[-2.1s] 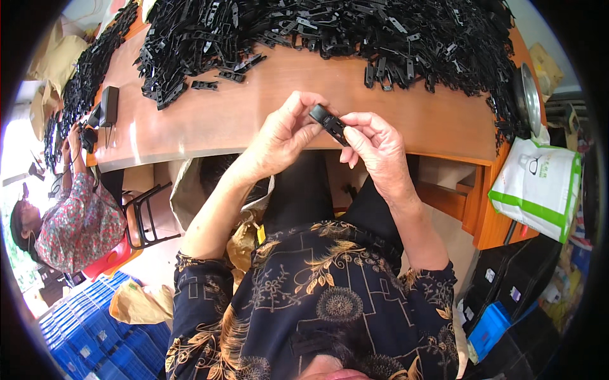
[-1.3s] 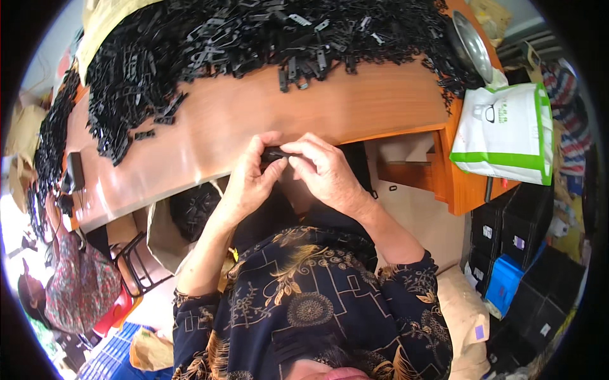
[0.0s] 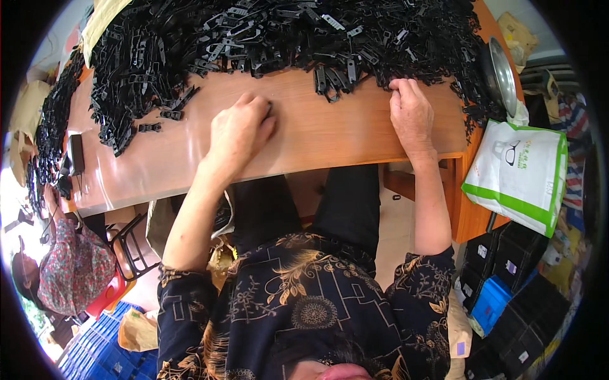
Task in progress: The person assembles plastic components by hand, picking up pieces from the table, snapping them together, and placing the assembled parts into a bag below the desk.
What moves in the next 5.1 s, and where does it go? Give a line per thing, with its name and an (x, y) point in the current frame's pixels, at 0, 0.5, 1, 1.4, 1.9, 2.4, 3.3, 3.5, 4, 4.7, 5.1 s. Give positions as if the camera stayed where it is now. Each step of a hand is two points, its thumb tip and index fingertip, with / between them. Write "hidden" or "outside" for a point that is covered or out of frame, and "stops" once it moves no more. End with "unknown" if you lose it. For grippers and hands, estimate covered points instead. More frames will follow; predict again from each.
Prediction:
black rectangular plastic frame: hidden (252, 122) (269, 129) (265, 134) (262, 136) (260, 137) (266, 154) (268, 155) (266, 167) (214, 209) (163, 208)
small black plastic insert: hidden (397, 72) (326, 112) (274, 132) (268, 134) (262, 136) (272, 153) (274, 155) (271, 165) (220, 206) hidden
black plastic clip lever: (187, 98) (187, 98) (187, 98) (187, 98) (187, 98) (188, 95) (247, 155) (252, 156) (257, 170) (205, 214) (162, 208)
left hand: (277, 119)/(264, 110) (230, 129)/(231, 108) (260, 138)/(253, 121) (261, 142)/(257, 125) (261, 144)/(258, 127) (188, 104)/(182, 98) (257, 159)/(251, 145) (257, 162)/(256, 145) (266, 176)/(265, 149) (222, 210)/(206, 180) (171, 203)/(166, 197)
right hand: (394, 91)/(394, 86) (399, 78)/(399, 68) (334, 113)/(332, 107) (280, 126)/(280, 123) (280, 129)/(268, 123) (280, 139)/(264, 127) (277, 154)/(273, 152) (279, 154)/(278, 152) (277, 163)/(279, 162) (225, 203)/(227, 193) (314, 138)/(316, 135)

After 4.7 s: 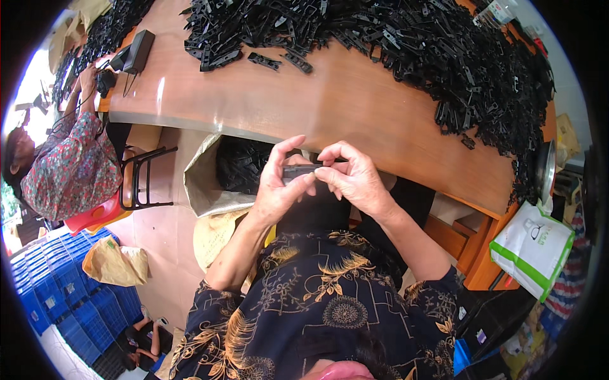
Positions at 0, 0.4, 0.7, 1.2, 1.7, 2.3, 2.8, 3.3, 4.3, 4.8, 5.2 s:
black rectangular plastic frame: (303, 173) (236, 147) hidden hidden hidden hidden hidden hidden hidden hidden hidden
black plastic clip lever: (297, 173) (237, 147) hidden hidden hidden hidden hidden hidden hidden hidden hidden
small black plastic insert: (467, 142) (467, 142) (467, 140) (450, 138) (430, 137) (427, 136) (428, 139) (411, 137) (403, 133) (401, 154) (395, 160)
black rectangular plastic frame: hidden hidden hidden (413, 109) (365, 100) (361, 89) (396, 140) (403, 141) (402, 133) (397, 151) (390, 157)
black plastic clip lever: (298, 63) (298, 63) (298, 63) (298, 63) (298, 63) (298, 63) (298, 63) (298, 63) (305, 63) (390, 130) (387, 151)
left hand: (314, 178)/(302, 141) (245, 146)/(243, 137) (344, 91)/(356, 87) (401, 114)/(410, 96) (354, 111)/(347, 98) (362, 108)/(347, 100) (387, 151)/(384, 134) (385, 155)/(383, 130) (295, 63)/(307, 54) (388, 141)/(394, 110) (379, 163)/(392, 135)
right hand: (316, 172)/(320, 163) (422, 153)/(424, 151) (470, 147)/(475, 136) (459, 152)/(462, 140) (432, 144)/(434, 141) (426, 144)/(430, 141) (429, 148)/(433, 145) (410, 148)/(415, 148) (408, 142)/(408, 128) (410, 150)/(403, 143) (399, 158)/(394, 156)

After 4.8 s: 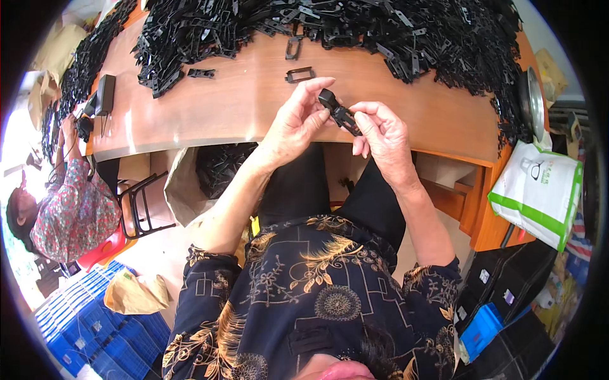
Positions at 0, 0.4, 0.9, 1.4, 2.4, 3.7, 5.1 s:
small black plastic insert: (348, 122) (345, 130) (330, 131) hidden hidden hidden hidden
black rectangular plastic frame: (345, 120) (342, 128) (323, 131) (300, 127) hidden hidden hidden
black rectangular plastic frame: (300, 74) (300, 74) (300, 74) (300, 74) (324, 103) (320, 103) (294, 169)
black plastic clip lever: (329, 101) (335, 123) (316, 129) (301, 127) hidden hidden hidden
black plastic clip lever: (201, 73) (201, 73) (201, 73) (201, 73) (201, 73) (216, 72) (284, 176)
small black plastic insert: hidden hidden hidden hidden (428, 85) (320, 103) (297, 168)
left hand: (330, 112)/(329, 80) (331, 137)/(335, 105) (337, 131)/(322, 100) (300, 85)/(300, 105) (314, 113)/(315, 97) (208, 81)/(206, 70) (297, 174)/(297, 163)
right hand: (358, 114)/(350, 110) (352, 127)/(346, 126) (343, 131)/(342, 120) (414, 102)/(424, 97) (430, 94)/(431, 89) (338, 109)/(325, 95) (301, 172)/(295, 168)

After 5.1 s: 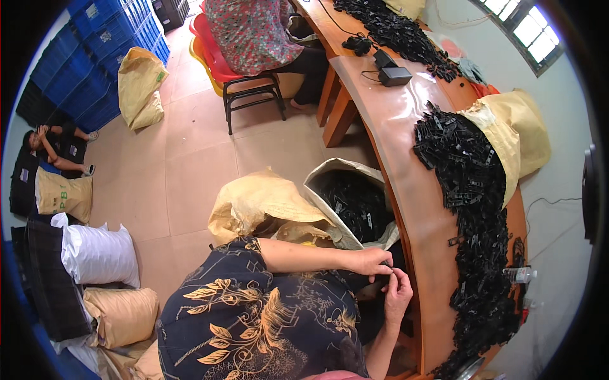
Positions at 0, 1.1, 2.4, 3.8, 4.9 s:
black rectangular plastic frame: (389, 268) (362, 272) (437, 255) hidden hidden
black plastic clip lever: (385, 264) (361, 268) (443, 257) hidden hidden
small black plastic insert: (391, 270) (364, 275) hidden hidden hidden
black rectangular plastic frame: (454, 241) (454, 241) hidden (428, 286) (425, 289)
small black plastic insert: hidden hidden (451, 323) (428, 289) (429, 293)
left hand: (390, 272)/(388, 266) (361, 275)/(361, 272) (438, 257)/(445, 250) (430, 274)/(430, 270) (444, 275)/(437, 280)
right hand: (392, 274)/(390, 269) (364, 281)/(366, 276) (449, 330)/(455, 326) (423, 292)/(434, 287) (430, 298)/(433, 292)

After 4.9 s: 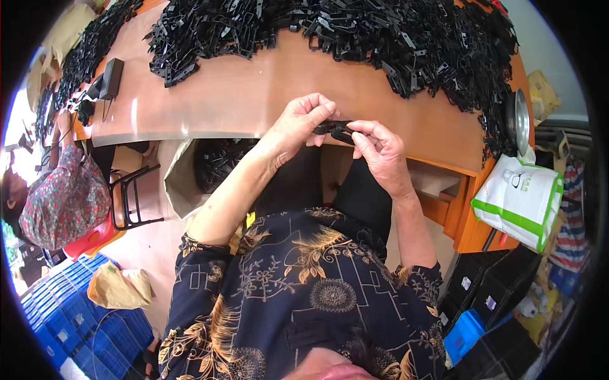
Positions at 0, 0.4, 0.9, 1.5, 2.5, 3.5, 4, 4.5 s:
black rectangular plastic frame: (343, 132) (337, 142) (333, 150) (309, 124) hidden hidden hidden hidden
small black plastic insert: (346, 134) (341, 143) (339, 152) hidden hidden hidden hidden hidden
black plastic clip lever: (324, 127) (333, 140) (328, 147) (310, 121) hidden hidden hidden hidden
black rectangular plastic frame: hidden hidden hidden hidden (355, 75) (309, 98) (315, 103) (304, 101)
small black plastic insert: hidden hidden hidden hidden (437, 102) (372, 104) (338, 103) (307, 100)
left hand: (332, 103)/(334, 114) (334, 122)/(331, 130) (350, 149)/(341, 121) (308, 89)/(309, 98) (354, 86)/(351, 77) (298, 103)/(303, 85) (305, 109)/(308, 95) (305, 107)/(304, 94)
right hand: (354, 136)/(349, 127) (347, 144)/(342, 137) (354, 149)/(351, 142) (429, 102)/(437, 90) (434, 109)/(437, 99) (378, 123)/(376, 115) (347, 110)/(345, 103) (322, 106)/(314, 99)

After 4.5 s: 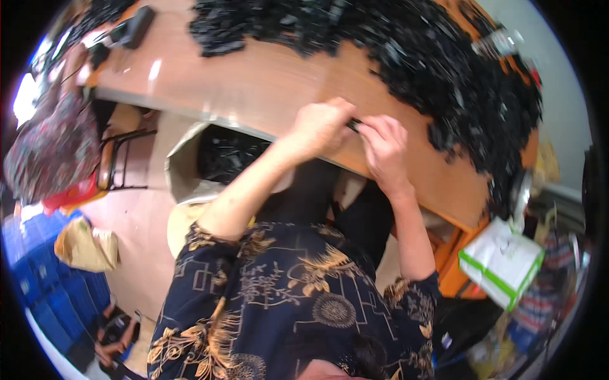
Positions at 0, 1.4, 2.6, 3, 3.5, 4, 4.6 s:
black rectangular plastic frame: (353, 124) (362, 132) (364, 130) (363, 127) (361, 147) (368, 154) (375, 170)
small black plastic insert: (356, 124) (362, 132) (366, 131) (365, 128) (363, 151) (371, 157) (380, 174)
black plastic clip lever: hidden hidden (311, 78) (317, 82) (358, 135) (364, 151) (370, 166)
left hand: (350, 130)/(354, 117) (258, 158)/(250, 149) (301, 62)/(304, 55) (310, 85)/(313, 73) (356, 124)/(364, 123) (362, 142)/(369, 139) (385, 179)/(385, 144)
right hand: (369, 136)/(364, 128) (365, 138)/(362, 124) (364, 134)/(366, 123) (365, 133)/(367, 123) (367, 151)/(366, 145) (373, 161)/(375, 156) (387, 184)/(386, 172)

